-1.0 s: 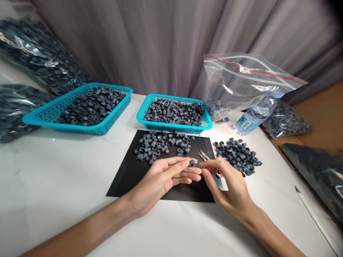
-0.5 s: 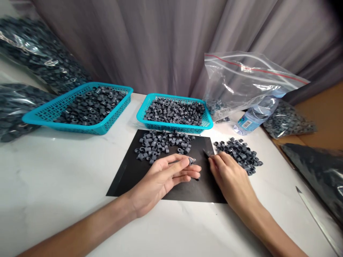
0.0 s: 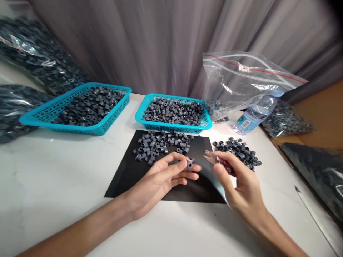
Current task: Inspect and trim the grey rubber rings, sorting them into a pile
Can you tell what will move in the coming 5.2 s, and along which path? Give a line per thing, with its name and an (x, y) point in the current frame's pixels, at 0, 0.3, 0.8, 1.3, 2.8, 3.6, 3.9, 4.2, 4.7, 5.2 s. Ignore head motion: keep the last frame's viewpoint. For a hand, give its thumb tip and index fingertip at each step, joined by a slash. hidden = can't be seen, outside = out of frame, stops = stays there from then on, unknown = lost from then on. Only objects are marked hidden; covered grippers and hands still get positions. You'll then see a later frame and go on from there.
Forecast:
pink thread snips: (213, 159) (207, 167) (204, 170) stops
grey rubber ring: (190, 165) (190, 166) (190, 169) stops
left hand: (186, 161)/(187, 164) (188, 163)/(191, 167) (189, 164)/(193, 167) (189, 165)/(193, 167) (188, 165)/(190, 166) (190, 164)/(193, 167) (189, 165)/(190, 166) (189, 165)/(191, 166) (191, 168)/(194, 172) (190, 166)/(192, 169)
right hand: (215, 167)/(209, 158) (210, 175)/(206, 156) (210, 176)/(207, 158) (209, 178)/(208, 160) (209, 175)/(207, 160) (210, 173)/(206, 159) stops

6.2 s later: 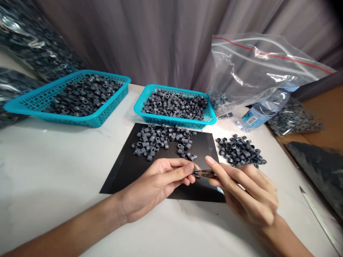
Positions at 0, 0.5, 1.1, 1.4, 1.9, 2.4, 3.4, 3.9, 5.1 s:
pink thread snips: (207, 173) (207, 172) (207, 172) (208, 172) (213, 170) (217, 147) (210, 154) stops
grey rubber ring: (196, 172) (196, 170) (195, 170) (196, 170) (196, 171) (189, 159) hidden hidden hidden
handful of grey rubber rings: hidden hidden hidden hidden hidden hidden (171, 166) (156, 163) (169, 181)
grey rubber ring: hidden hidden hidden hidden hidden hidden (192, 169) (196, 167) (197, 164)
left hand: (195, 167)/(200, 173) (195, 167)/(199, 171) (195, 166)/(199, 170) (195, 168)/(199, 171) (195, 167)/(199, 170) (188, 154)/(194, 160) (172, 173)/(167, 160) (179, 166)/(174, 166) (187, 161)/(192, 169)
right hand: (215, 176)/(214, 160) (216, 176)/(213, 160) (216, 174)/(211, 160) (215, 174)/(212, 161) (218, 173)/(216, 159) (220, 158)/(218, 139) (195, 176)/(188, 164) (199, 170)/(192, 166) (212, 168)/(200, 162)

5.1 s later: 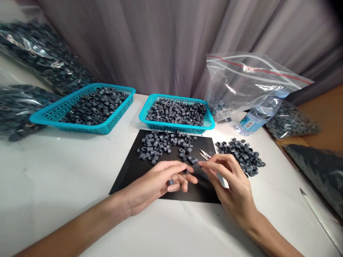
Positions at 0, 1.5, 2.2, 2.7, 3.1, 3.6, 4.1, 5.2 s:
handful of grey rubber rings: (172, 181) (179, 187) (179, 188) (176, 189) (175, 187) (182, 189) (169, 166) hidden
grey rubber ring: (197, 166) (197, 177) (195, 187) (195, 181) (190, 179) hidden hidden hidden
grey rubber ring: hidden hidden hidden hidden hidden hidden (187, 175) (194, 171)
left hand: (188, 163)/(193, 171) (192, 167)/(196, 185) (196, 166)/(198, 190) (198, 175)/(198, 187) (195, 173)/(200, 183) (197, 166)/(194, 190) (179, 150)/(176, 167) (191, 175)/(191, 173)
right hand: (212, 170)/(200, 164) (200, 183)/(191, 169) (199, 190)/(188, 181) (201, 185)/(192, 180) (206, 176)/(202, 169) (199, 176)/(188, 174) (194, 178)/(186, 174) (199, 173)/(196, 171)

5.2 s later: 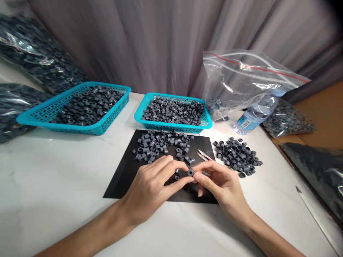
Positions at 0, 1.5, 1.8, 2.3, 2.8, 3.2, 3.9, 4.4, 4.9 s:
handful of grey rubber rings: hidden hidden hidden hidden hidden (161, 162) hidden hidden (170, 177)
grey rubber ring: hidden hidden hidden hidden hidden hidden (185, 177) (186, 176) (193, 169)
left hand: (187, 177)/(188, 174) (187, 179)/(196, 170) (185, 176)/(196, 167) (187, 177)/(195, 169) (189, 176)/(190, 172) (167, 153)/(167, 160) (182, 169)/(169, 170) (178, 168)/(172, 169) (181, 164)/(175, 172)
right hand: (196, 174)/(193, 172) (197, 176)/(193, 165) (198, 176)/(193, 165) (198, 172)/(194, 163) (196, 172)/(192, 167) (186, 192)/(171, 180) (190, 182)/(188, 183) (191, 180)/(186, 177) (197, 173)/(195, 171)

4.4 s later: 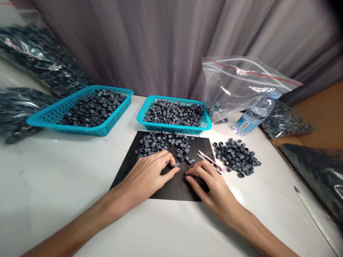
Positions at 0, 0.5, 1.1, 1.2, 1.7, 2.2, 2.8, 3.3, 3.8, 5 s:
handful of grey rubber rings: hidden (171, 176) (175, 177) (176, 177) (178, 189) (176, 182) (175, 185) (175, 190) (177, 185) (168, 167)
grey rubber ring: (186, 176) (193, 169) (193, 173) (194, 171) (183, 181) hidden hidden hidden hidden hidden
left hand: (179, 168)/(173, 168) (181, 164)/(176, 171) (181, 164)/(185, 175) (181, 163)/(186, 176) (188, 169)/(191, 188) (182, 165)/(188, 181) (184, 164)/(188, 179) (189, 170)/(192, 180) (186, 165)/(189, 175) (175, 153)/(182, 162)
right hand: (191, 179)/(187, 177) (197, 172)/(195, 170) (197, 175)/(194, 174) (198, 173)/(195, 172) (189, 184)/(183, 183) (196, 178)/(196, 172) (191, 188)/(182, 178) (188, 188)/(188, 183) (187, 190)/(186, 181) (185, 186)/(174, 169)

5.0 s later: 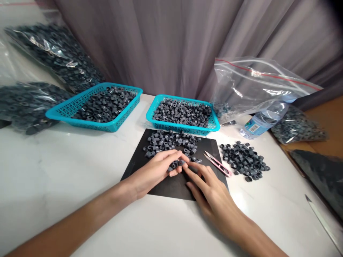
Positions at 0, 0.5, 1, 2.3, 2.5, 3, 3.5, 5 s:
handful of grey rubber rings: (176, 164) (177, 167) (181, 168) (188, 176) (187, 176) (184, 178) (180, 171) hidden
left hand: (183, 151)/(189, 160) (187, 156)/(192, 164) (190, 163)/(195, 168) (194, 164)/(201, 176) (194, 164)/(200, 177) (190, 164)/(195, 173) (188, 162)/(186, 174) unknown
right hand: (192, 184)/(181, 166) (204, 172)/(200, 169) (203, 172)/(202, 171) (205, 167)/(200, 166) (204, 168)/(199, 165) (197, 175)/(191, 169) (206, 167)/(203, 159) (204, 166)/(199, 168)

